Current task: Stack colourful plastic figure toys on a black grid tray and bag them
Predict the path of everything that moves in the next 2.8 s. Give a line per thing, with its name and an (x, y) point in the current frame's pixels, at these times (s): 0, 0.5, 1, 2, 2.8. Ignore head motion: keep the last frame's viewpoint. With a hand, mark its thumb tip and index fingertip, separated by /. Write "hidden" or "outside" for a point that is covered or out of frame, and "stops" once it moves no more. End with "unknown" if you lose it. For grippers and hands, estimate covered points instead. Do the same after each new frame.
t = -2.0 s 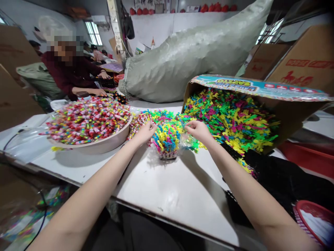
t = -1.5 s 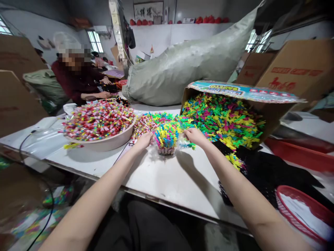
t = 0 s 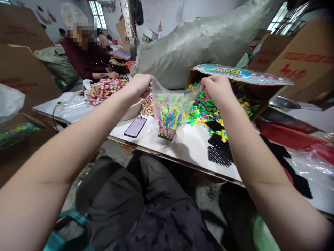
clear plastic bag of colourful toys on a black grid tray: (170, 115) (172, 119) (174, 121) (174, 120) (177, 120)
left hand: (153, 82)/(153, 86) (155, 80)/(152, 82) (162, 94)/(155, 99) (166, 140)/(164, 137) (168, 142)/(167, 140)
right hand: (204, 80)/(202, 90) (207, 77)/(208, 85) (202, 75)/(204, 80) (177, 144)/(178, 145) (179, 144)/(179, 147)

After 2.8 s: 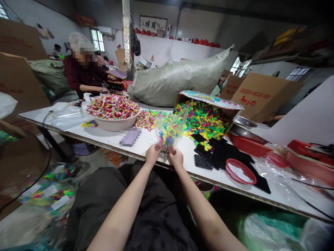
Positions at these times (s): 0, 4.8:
left hand: (161, 149)/(160, 148) (150, 143)/(152, 139)

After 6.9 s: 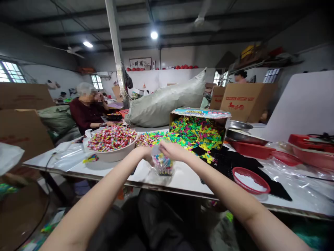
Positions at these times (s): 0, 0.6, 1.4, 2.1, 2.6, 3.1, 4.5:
clear plastic bag of colourful toys on a black grid tray: (163, 161) (165, 157) (163, 156) (164, 157) (163, 152) (140, 155) (88, 215)
white paper label: (155, 150) hidden hidden (164, 152) (164, 148) hidden hidden
left hand: (154, 165)/(156, 157) (158, 134)/(159, 138) (157, 142)/(152, 145) (161, 135)/(152, 138) unknown
right hand: (161, 148)/(160, 147) (168, 148)/(168, 149) (168, 145)/(169, 147) (175, 144)/(169, 145) (179, 124)/(180, 126) (158, 121)/(156, 123) (101, 194)/(96, 198)

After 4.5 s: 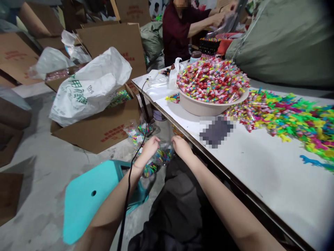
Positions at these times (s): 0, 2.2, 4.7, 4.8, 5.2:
clear plastic bag of colourful toys on a black grid tray: (164, 155) (146, 145) (146, 162) stops
white paper label: hidden (145, 143) (145, 158) stops
left hand: (156, 143)/(159, 142) (144, 134)/(144, 131) unknown
right hand: (175, 142)/(171, 142) (155, 134)/(152, 130) unknown

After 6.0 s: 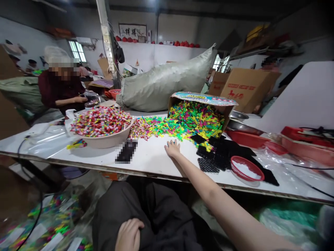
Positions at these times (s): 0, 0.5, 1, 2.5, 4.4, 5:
blue plastic figure toy with green end: (171, 144) (174, 150) (172, 148) (168, 136) (168, 136) (153, 145)
handful of colourful plastic figure toys: hidden hidden hidden (178, 135) hidden (177, 143)
right hand: (166, 146)/(168, 142) (164, 158)/(165, 152) (168, 159)/(166, 150) (175, 126)/(173, 124) unknown

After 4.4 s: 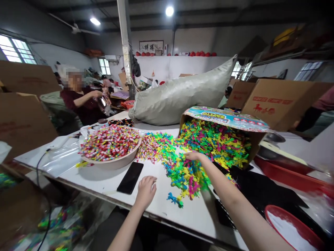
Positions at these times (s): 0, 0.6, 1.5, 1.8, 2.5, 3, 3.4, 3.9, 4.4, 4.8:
blue plastic figure toy with green end: (175, 200) (156, 192) outside outside (167, 190) (160, 163) (155, 160) (144, 176) (137, 178) (137, 178)
wrapped candy stick: hidden hidden (169, 218) (182, 239) (176, 187) (170, 168) (167, 170) (157, 182) (154, 182) (154, 182)
blue plastic figure toy: hidden hidden hidden hidden hidden hidden hidden (166, 166) (148, 166) (138, 166)
left hand: (155, 185)/(158, 180) (159, 199)/(160, 194) (153, 220)/(149, 217) (159, 243)/(154, 237) (163, 193)/(166, 193) (163, 174)/(164, 176) (158, 175)/(161, 176) (152, 181)/(151, 184) (148, 166)/(150, 166) (137, 164)/(137, 163)

